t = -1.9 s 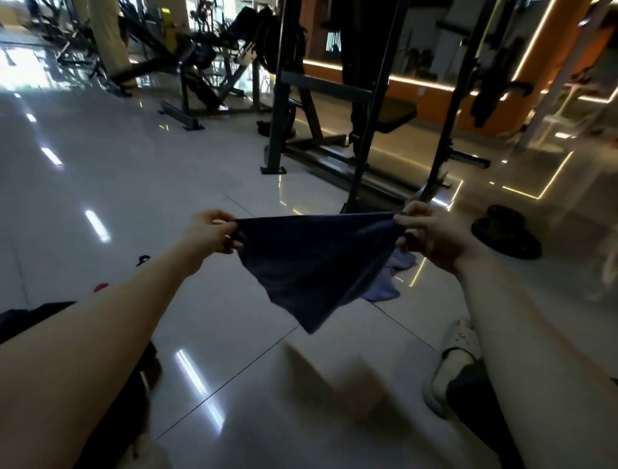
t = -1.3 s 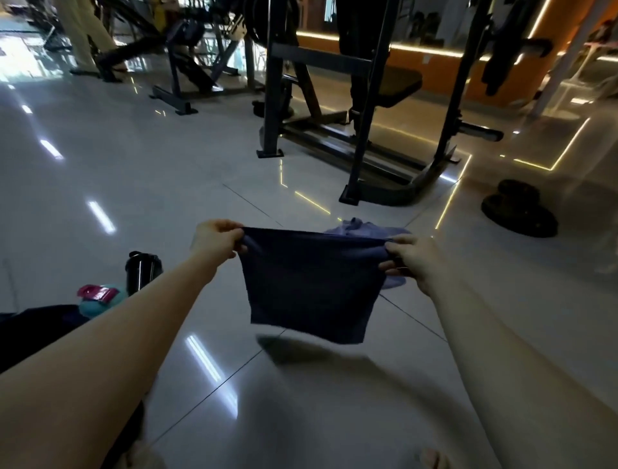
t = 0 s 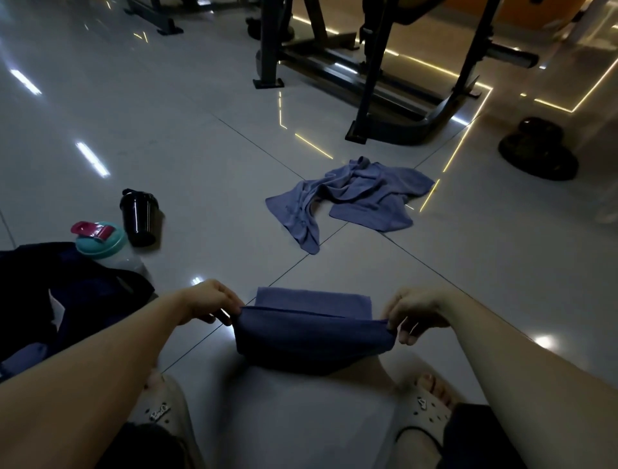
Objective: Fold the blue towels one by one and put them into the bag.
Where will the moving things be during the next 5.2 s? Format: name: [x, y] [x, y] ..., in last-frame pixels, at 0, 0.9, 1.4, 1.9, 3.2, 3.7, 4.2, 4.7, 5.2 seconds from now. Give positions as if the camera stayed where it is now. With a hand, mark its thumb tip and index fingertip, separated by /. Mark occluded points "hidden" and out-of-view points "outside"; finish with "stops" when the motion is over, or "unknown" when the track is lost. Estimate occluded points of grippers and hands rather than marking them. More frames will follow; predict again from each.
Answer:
blue Yoga Fitness towel: [313, 330] [310, 274] [303, 292] [303, 294] [300, 307] [302, 311] stops
left hand: [235, 313]/[242, 313] [222, 210]/[206, 213] [235, 250]/[240, 250] [242, 247]/[242, 248] [239, 329]/[236, 325] [238, 338]/[234, 334] [240, 339]/[239, 338] [245, 350]/[236, 348] [284, 306]/[277, 285]
right hand: [394, 326]/[385, 328] [407, 231]/[409, 224] [371, 259]/[368, 257] [364, 249]/[362, 248] [363, 331]/[363, 330] [366, 337]/[364, 337] [369, 338]/[366, 338] [367, 345]/[369, 342] [316, 309]/[312, 283]

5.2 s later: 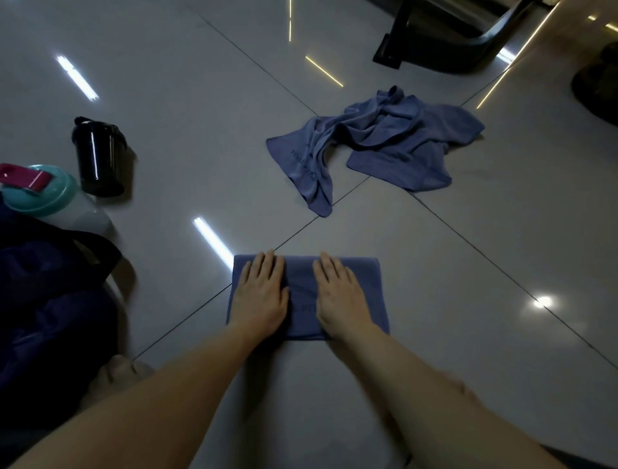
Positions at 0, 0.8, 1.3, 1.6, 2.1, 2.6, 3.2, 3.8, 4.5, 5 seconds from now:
blue Yoga Fitness towel: [307, 297] [305, 299] [298, 299] [309, 298] [297, 300] [280, 190] [288, 306] [291, 292] [292, 280] [291, 284]
left hand: [285, 285]/[276, 256] [284, 291]/[257, 257] [264, 283]/[241, 254] [261, 321]/[229, 321] [251, 317]/[238, 308] [242, 194]/[224, 190] [250, 369]/[254, 355] [257, 283]/[259, 274] [252, 251]/[243, 253] [285, 279]/[275, 250]
right hand: [324, 290]/[321, 257] [296, 305]/[303, 273] [342, 271]/[354, 253] [263, 267]/[259, 250] [273, 261]/[275, 250] [327, 162]/[314, 150] [329, 347]/[330, 331] [326, 283]/[319, 275] [320, 255]/[325, 257] [302, 287]/[308, 258]

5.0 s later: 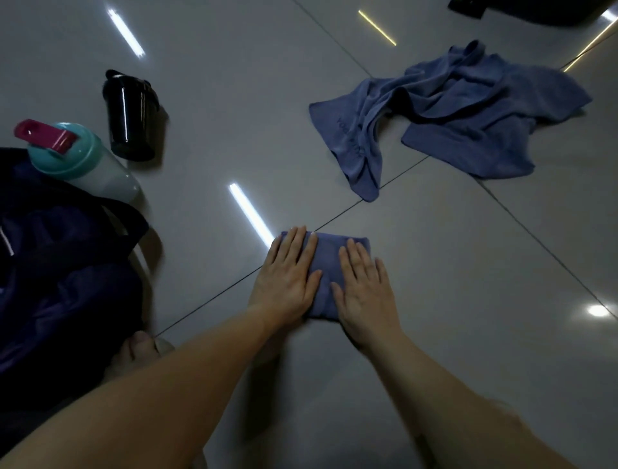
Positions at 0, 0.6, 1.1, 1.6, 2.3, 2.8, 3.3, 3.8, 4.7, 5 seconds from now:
blue Yoga Fitness towel: [323, 276] [324, 278] [318, 318] [324, 251] [323, 304] [325, 298] [329, 290] [329, 290] [356, 256] [362, 268]
left hand: [317, 270]/[309, 236] [321, 272]/[311, 237] [311, 295]/[299, 282] [294, 255]/[293, 242] [291, 310]/[282, 306] [291, 275]/[282, 285] [309, 281]/[307, 259] [336, 316]/[338, 266] [338, 289]/[324, 272] [369, 326]/[369, 298]
right hand: [336, 281]/[345, 249] [332, 271]/[339, 231] [332, 303]/[333, 279] [347, 256]/[345, 245] [351, 317]/[360, 319] [354, 277]/[371, 291] [355, 269]/[373, 277] [358, 294]/[353, 270] [376, 250]/[384, 255] [388, 201]/[383, 208]

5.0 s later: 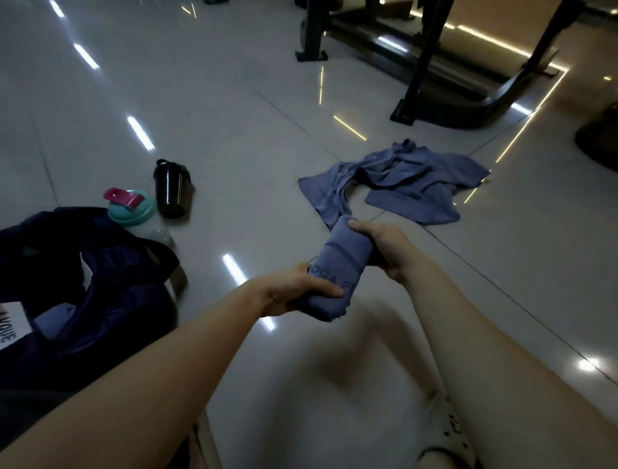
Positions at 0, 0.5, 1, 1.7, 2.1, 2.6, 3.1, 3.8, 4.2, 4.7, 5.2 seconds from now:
blue Yoga Fitness towel: [337, 268] [333, 206] [190, 192] [4, 227] outside outside outside outside [1, 322] [31, 314] [30, 293]
navy duffel bag: [82, 295] [82, 295] [82, 295] [82, 295] [87, 320] [83, 316] [70, 313] [58, 312] [53, 316] stops
left hand: [342, 297]/[343, 289] [343, 242]/[348, 234] [219, 222]/[218, 223] [64, 266]/[79, 266] outside outside outside outside outside [10, 336]/outside [25, 290]/outside
right hand: [348, 225]/[348, 233] [341, 145]/[338, 174] [177, 151]/[192, 162] [32, 214]/[36, 206] [14, 259]/outside [11, 303]/outside [20, 307]/[7, 298] outside outside [16, 338]/[44, 327] [88, 253]/[112, 264]

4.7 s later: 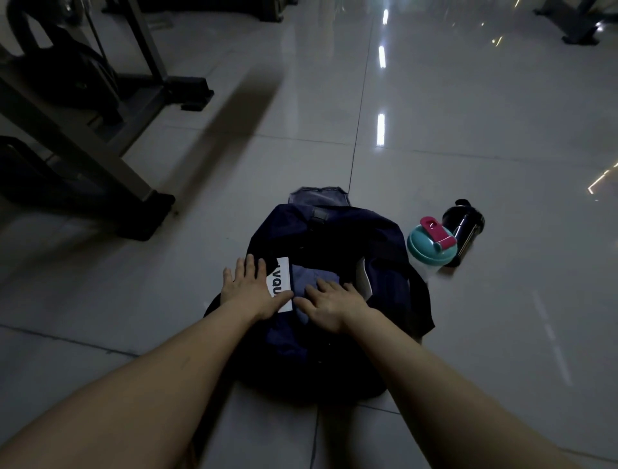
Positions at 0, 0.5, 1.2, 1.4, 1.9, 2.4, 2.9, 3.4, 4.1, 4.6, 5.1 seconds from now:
blue Yoga Fitness towel: [315, 284] [349, 289] hidden hidden hidden hidden hidden hidden hidden hidden hidden
left hand: [292, 288]/[259, 255] [352, 287]/[341, 252] outside outside outside outside unknown
right hand: [298, 297]/[307, 292] [425, 297]/[423, 313] outside outside outside outside unknown

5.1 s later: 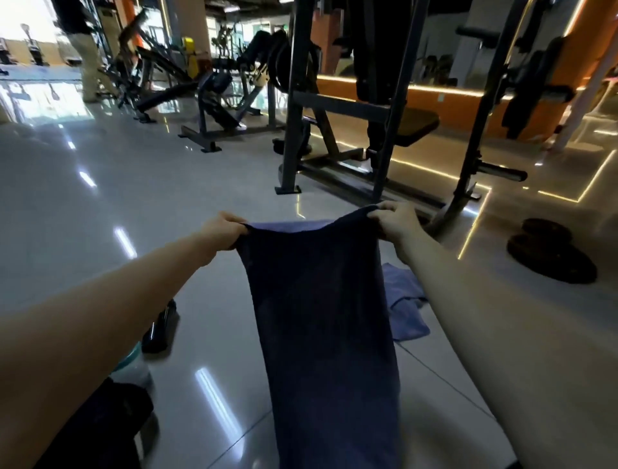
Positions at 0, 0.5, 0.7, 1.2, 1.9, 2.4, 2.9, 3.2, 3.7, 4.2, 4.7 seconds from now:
blue Yoga Fitness towel: [326, 334] [333, 390] [338, 408] [334, 410] [331, 418] [324, 371] [277, 302] [304, 302] [291, 284] [308, 300] [306, 289]
left hand: [243, 235]/[251, 238] [285, 318]/[284, 314] [295, 359]/[289, 356] outside outside [299, 309]/[306, 307] [292, 204]/[300, 199] [292, 203]/[293, 214] [304, 223]/[302, 217] [301, 209]/[306, 218] [307, 219]/[319, 219]
right hand: [368, 217]/[366, 216] [395, 287]/[389, 283] [408, 330]/[401, 327] [400, 404]/[402, 411] [409, 455]/[410, 454] [321, 308]/[308, 296] [304, 207]/[292, 204] [302, 216]/[299, 212] [313, 212]/[315, 206] [322, 210]/[316, 211] [319, 214]/[319, 213]

